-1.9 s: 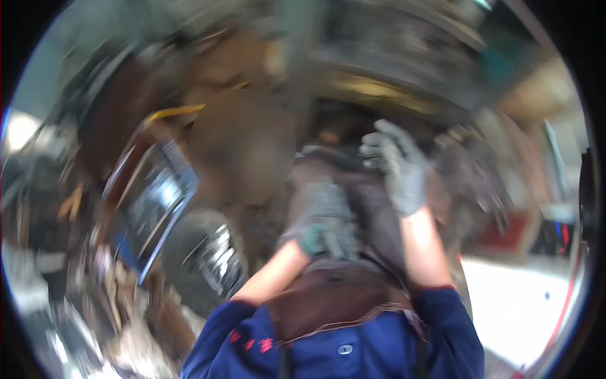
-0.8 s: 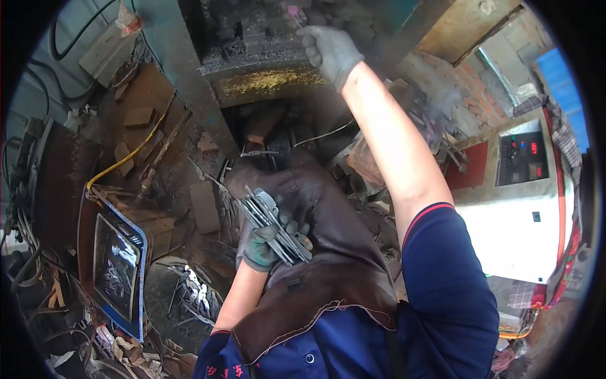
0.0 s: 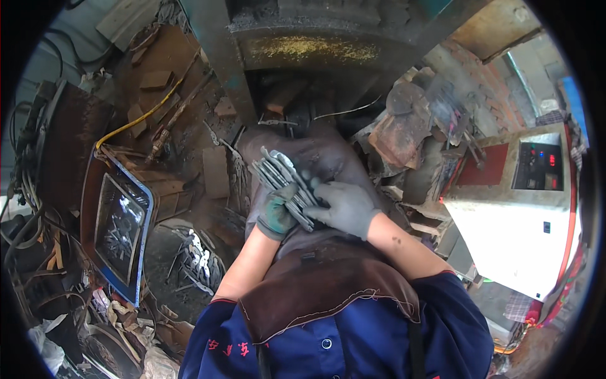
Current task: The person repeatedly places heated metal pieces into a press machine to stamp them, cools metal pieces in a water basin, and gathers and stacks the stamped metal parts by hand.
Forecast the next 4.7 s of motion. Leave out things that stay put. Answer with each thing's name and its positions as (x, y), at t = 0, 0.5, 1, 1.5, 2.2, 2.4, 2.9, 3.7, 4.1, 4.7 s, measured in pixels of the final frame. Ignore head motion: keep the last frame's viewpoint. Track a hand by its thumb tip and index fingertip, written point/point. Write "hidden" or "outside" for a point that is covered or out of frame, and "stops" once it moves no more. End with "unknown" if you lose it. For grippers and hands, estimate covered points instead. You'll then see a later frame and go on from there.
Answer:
bundle of flat metal plier blanks: (287, 188) (290, 192) (299, 189) (299, 187) (296, 182) (285, 189) (292, 189) (290, 190) stops
metal plier blank: hidden (389, 133) (440, 136) (459, 122) stops
metal plier blank: (451, 123) (451, 123) (451, 123) (451, 123) (449, 130) (448, 132) (448, 136) outside hidden hidden
left hand: (293, 188)/(297, 165) (291, 193)/(299, 169) (301, 193)/(306, 172) (301, 192)/(304, 165) (294, 182)/(310, 169) (288, 189)/(299, 171) (294, 196)/(299, 166) (295, 195)/(301, 165) (293, 192)/(297, 161) (284, 186)/(291, 165)
right hand: (314, 206)/(325, 200) (388, 166)/(386, 167) (429, 151)/(424, 150) (413, 85)/(405, 90) (262, 87)/(254, 76) (384, 124)/(379, 125) (441, 152)/(437, 151) outside (338, 177)/(340, 184) (362, 182)/(356, 184)

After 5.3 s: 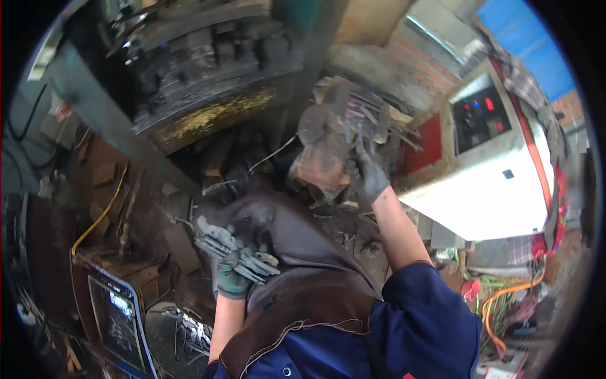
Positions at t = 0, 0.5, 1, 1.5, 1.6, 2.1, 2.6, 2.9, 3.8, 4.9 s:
metal plier blank: (363, 135) (363, 135) (363, 135) (232, 65) (204, 61) hidden hidden hidden (194, 78) hidden
metal plier blank: hidden (200, 70) (96, 315) hidden hidden hidden hidden hidden hidden hidden
metal plier blank: (359, 135) (347, 130) (347, 130) (347, 130) (347, 130) (347, 130) (347, 130) (347, 130) (347, 130) (250, 63)
metal plier blank: hidden hidden hidden hidden hidden hidden (235, 239) (357, 141) (367, 132) (367, 132)
right hand: (357, 139)/(350, 148) (230, 84)/(222, 98) (344, 130)/(334, 133) (268, 83)/(263, 95) (233, 64)/(231, 76) (264, 108)/(262, 130) (285, 249)/(287, 241) (352, 168)/(345, 164) (226, 104)/(224, 112) (277, 86)/(269, 92)

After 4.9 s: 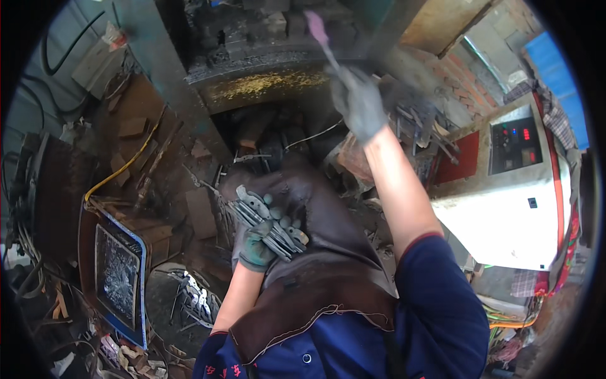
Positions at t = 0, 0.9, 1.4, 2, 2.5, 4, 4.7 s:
metal plier blank: (322, 41) hidden hidden hidden (272, 50) hidden hidden
metal plier blank: (411, 133) (411, 133) (411, 133) (411, 133) (411, 133) (312, 36) hidden
metal plier blank: hidden hidden (406, 141) (401, 126) stops
right hand: (339, 69)/(330, 73) (286, 235)/(299, 223) (400, 166)/(396, 160) (390, 133)/(382, 134) (280, 86)/(272, 100) (331, 61)/(322, 68) (327, 105)/(313, 118)

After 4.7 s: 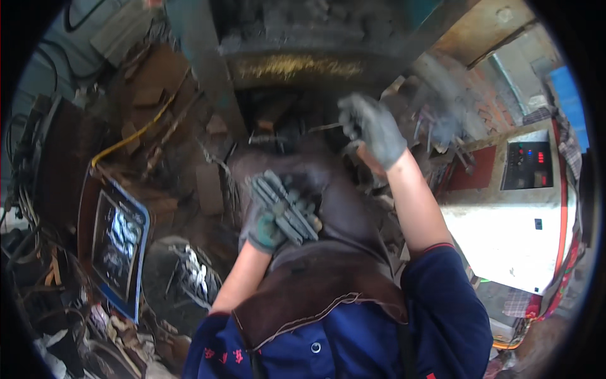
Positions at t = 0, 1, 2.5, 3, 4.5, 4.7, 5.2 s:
bundle of flat metal plier blanks: (284, 208) (286, 206) (286, 200) (294, 200) (310, 203) (307, 202) (296, 205)
metal plier blank: (418, 125) (418, 125) (417, 117) (401, 85) hidden hidden hidden
left hand: (284, 209)/(289, 182) (286, 206)/(289, 179) (288, 200)/(288, 174) (294, 199)/(298, 173) (313, 209)/(320, 190) (308, 206)/(318, 188) (295, 198)/(305, 194)
right hand: (359, 95)/(343, 106) (432, 155)/(424, 153) (405, 136)/(404, 136) (410, 128)/(399, 119) (305, 184)/(295, 183) (299, 191)/(294, 190) (334, 207)/(335, 207)

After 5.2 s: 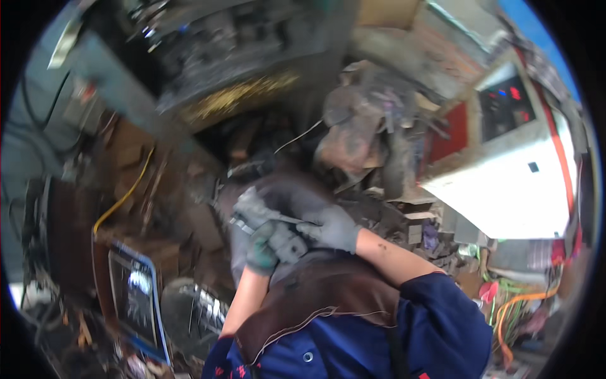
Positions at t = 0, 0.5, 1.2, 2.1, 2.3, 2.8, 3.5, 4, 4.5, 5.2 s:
bundle of flat metal plier blanks: (270, 232) (262, 231) (263, 230) (266, 226) (259, 226) (268, 224) stops
metal plier blank: (389, 114) (389, 114) (389, 114) (386, 111) (385, 111) (354, 89) hidden hidden hidden (226, 43)
metal plier blank: (275, 214) (367, 125) hidden hidden (368, 105) stops
metal plier blank: hidden hidden hidden hidden hidden hidden hidden (282, 197) (385, 127) (376, 106)
left hand: (266, 226)/(277, 219) (263, 230)/(268, 223) (264, 232)/(265, 216) (260, 222)/(271, 210) (260, 227)/(259, 204) (268, 223)/(268, 207) (267, 223)/(269, 206) (258, 229)/(266, 209) (268, 225)/(263, 206) (268, 226)/(269, 207)
right hand: (302, 226)/(306, 225) (366, 142)/(360, 151) (368, 113)/(354, 114) (264, 146)/(258, 138) (376, 132)/(370, 132) (372, 122)/(365, 124) (247, 45)/(242, 60) (288, 152)/(287, 167) (392, 150)/(387, 143) (244, 54)/(240, 70)

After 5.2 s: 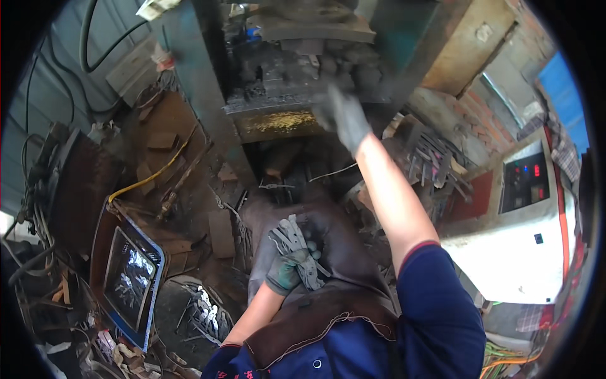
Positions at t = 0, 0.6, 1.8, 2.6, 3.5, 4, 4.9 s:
metal plier blank: (415, 163) hidden (316, 63) hidden hidden (253, 109) hidden
metal plier blank: (425, 171) (425, 171) (425, 171) (425, 171) (425, 171) (408, 151) (363, 108)
metal plier blank: hidden hidden hidden (307, 235) (418, 162) stops
left hand: (301, 253)/(306, 235) (311, 252)/(318, 235) (304, 248)/(305, 229) (300, 243)/(303, 225) (301, 253)/(307, 234) (306, 250)/(312, 237) (302, 252)/(307, 236)
right hand: (329, 86)/(319, 99) (306, 176)/(299, 165) (320, 76)/(318, 79) (330, 254)/(330, 258) (381, 128)/(373, 137) (278, 151)/(266, 149) (376, 143)/(367, 143)

